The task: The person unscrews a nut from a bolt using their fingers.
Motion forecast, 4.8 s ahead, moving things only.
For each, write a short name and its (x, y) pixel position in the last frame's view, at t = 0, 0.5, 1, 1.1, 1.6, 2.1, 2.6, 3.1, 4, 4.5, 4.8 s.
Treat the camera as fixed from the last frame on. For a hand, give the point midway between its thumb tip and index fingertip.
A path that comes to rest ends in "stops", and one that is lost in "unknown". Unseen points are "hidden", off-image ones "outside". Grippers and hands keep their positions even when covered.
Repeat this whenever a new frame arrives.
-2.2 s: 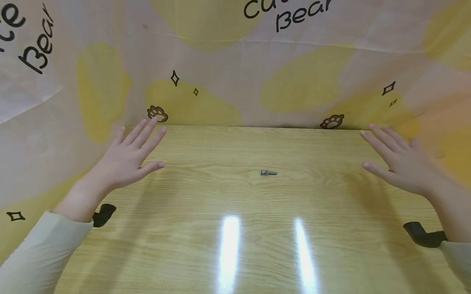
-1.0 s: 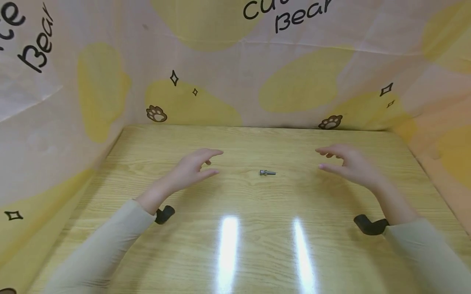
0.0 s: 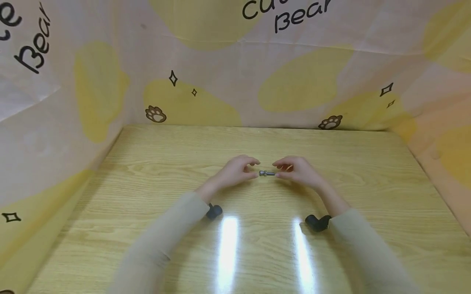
silver metal bolt: (267, 173) (266, 173) (265, 173) (265, 173) (266, 170) (268, 164) (267, 165) (265, 164) stops
right hand: (272, 171) (265, 172) (262, 173) (261, 174) (262, 172) (264, 165) (265, 163) (264, 163) (265, 165) (264, 163) (262, 162)

